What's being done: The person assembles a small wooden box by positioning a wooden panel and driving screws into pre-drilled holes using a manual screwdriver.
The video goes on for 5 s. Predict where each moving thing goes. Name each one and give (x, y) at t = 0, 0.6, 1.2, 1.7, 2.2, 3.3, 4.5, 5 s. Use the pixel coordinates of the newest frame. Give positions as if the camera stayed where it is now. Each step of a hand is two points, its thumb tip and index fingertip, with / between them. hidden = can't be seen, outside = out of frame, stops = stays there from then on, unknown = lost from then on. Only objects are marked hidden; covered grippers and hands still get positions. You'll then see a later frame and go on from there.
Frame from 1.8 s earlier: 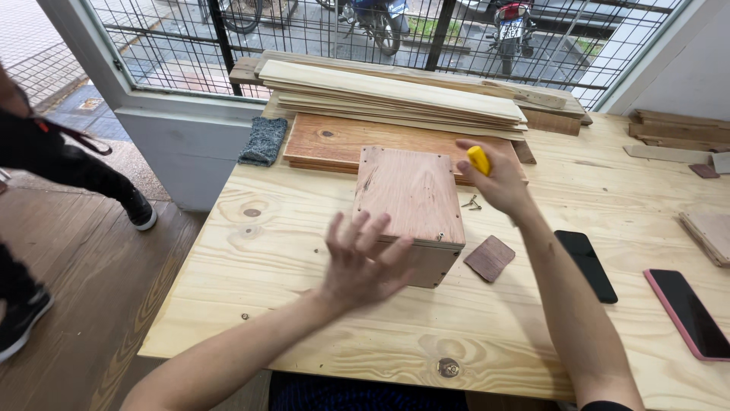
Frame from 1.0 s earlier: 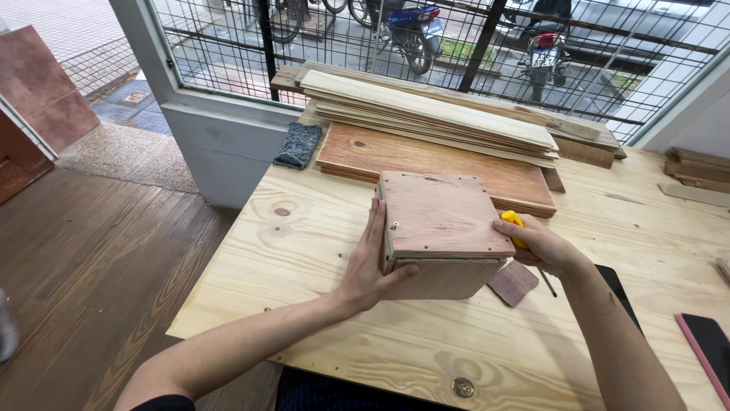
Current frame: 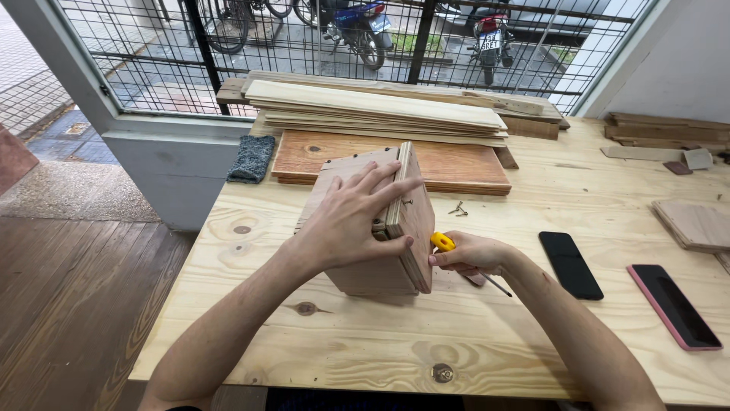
small plywood box: (367, 223) (371, 227) (374, 234) (367, 232) (364, 232) (350, 231) (351, 231) (343, 229)
yellow-handled screwdriver: (453, 250) (458, 231) (446, 236) (504, 231) (516, 242) (490, 244) (492, 241) (478, 245)
small metal screw: (407, 202) (425, 211) (427, 224) (428, 236) (427, 236) (410, 233) (410, 233) (399, 231)
left hand: (414, 247)/(417, 178) (425, 254)/(430, 202) (423, 283)/(439, 221) (425, 276)/(430, 218) (424, 277)/(426, 220) (404, 275)/(413, 215) (399, 273)/(414, 214) (387, 271)/(403, 215)
right hand: (427, 263)/(433, 265) (429, 244)/(427, 216) (424, 246)/(423, 222) (514, 208)/(498, 215) (538, 250)/(530, 234) (501, 250)/(506, 233) (511, 253)/(534, 221) (494, 255)/(511, 225)

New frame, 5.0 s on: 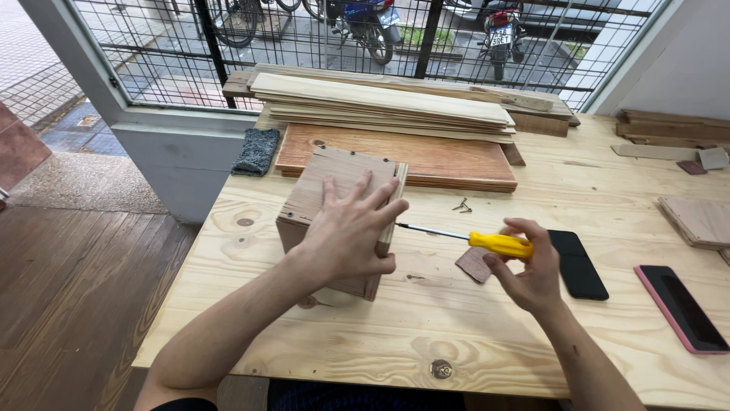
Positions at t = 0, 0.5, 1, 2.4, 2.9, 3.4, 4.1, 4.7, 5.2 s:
yellow-handled screwdriver: (479, 240) (452, 251) (439, 257) (419, 249) (408, 248) (423, 244) (419, 249) (428, 246) (425, 251)
small metal screw: (399, 225) (386, 224) stops
left hand: (386, 264)/(403, 208) (371, 264)/(391, 208) stops
right hand: (495, 251)/(513, 221) (477, 265)/(477, 242) (486, 256)/(470, 249) (478, 251)/(466, 243) (473, 256)/(464, 247) (466, 258)/(464, 247) (463, 257)/(456, 250) (463, 249)/(453, 262) (460, 256)/(453, 256)

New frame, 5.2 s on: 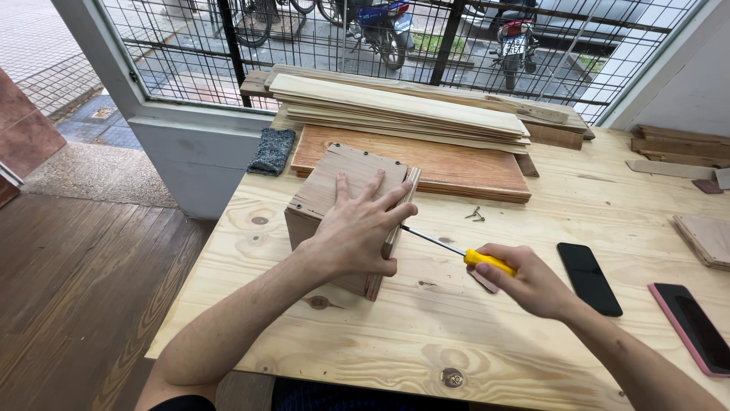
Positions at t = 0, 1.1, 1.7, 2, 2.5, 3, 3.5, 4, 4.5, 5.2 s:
yellow-handled screwdriver: (473, 258) (505, 221) (519, 240) stops
small metal screw: hidden hidden (478, 220) (476, 217) (480, 210) (444, 211) (429, 211) (425, 211) (424, 224) (429, 220)
left hand: (388, 268)/(411, 214) (391, 269)/(412, 214) (389, 267)/(409, 215) (387, 265)/(408, 214) (375, 272)/(403, 226) (371, 268)/(396, 230) (413, 245)/(411, 186) (409, 238)/(424, 194) (405, 245)/(428, 199) (403, 244)/(431, 200)
right hand: (475, 263)/(467, 264) (506, 231)/(504, 228) (489, 221)/(481, 214) (478, 222)/(477, 219) (479, 216)/(481, 215) (450, 219)/(446, 204) (430, 220)/(433, 210) (423, 214)/(428, 207) (429, 226)/(423, 219) (433, 224)/(429, 217)

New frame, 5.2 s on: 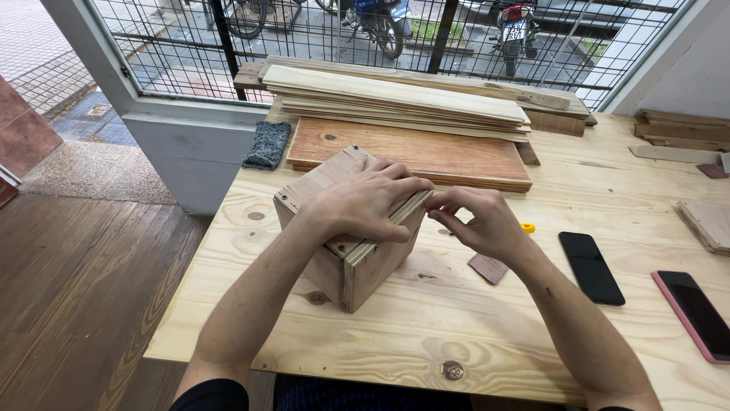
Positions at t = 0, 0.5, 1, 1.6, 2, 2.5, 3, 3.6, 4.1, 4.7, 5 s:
yellow-handled screwdriver: (526, 228) (526, 228) (526, 228) (526, 228) (526, 228) (526, 228) (526, 228) (526, 228) (496, 231) (508, 222) (507, 234)
small metal screw: (427, 210) (426, 211) (426, 214) (424, 199) stops
left hand: (401, 235)/(429, 190) (403, 236)/(425, 194) (403, 239)/(425, 195) (410, 225)/(423, 181) (412, 221)/(422, 179) stops
right hand: (431, 214)/(427, 208) (431, 214)/(427, 211) (430, 217)/(429, 213) (428, 205)/(428, 203) (429, 194)/(425, 214) (428, 195)/(423, 208) (424, 195)/(430, 212) (425, 198)/(428, 208) (500, 237)/(491, 221) (506, 227)/(504, 207) (498, 237)/(497, 229)

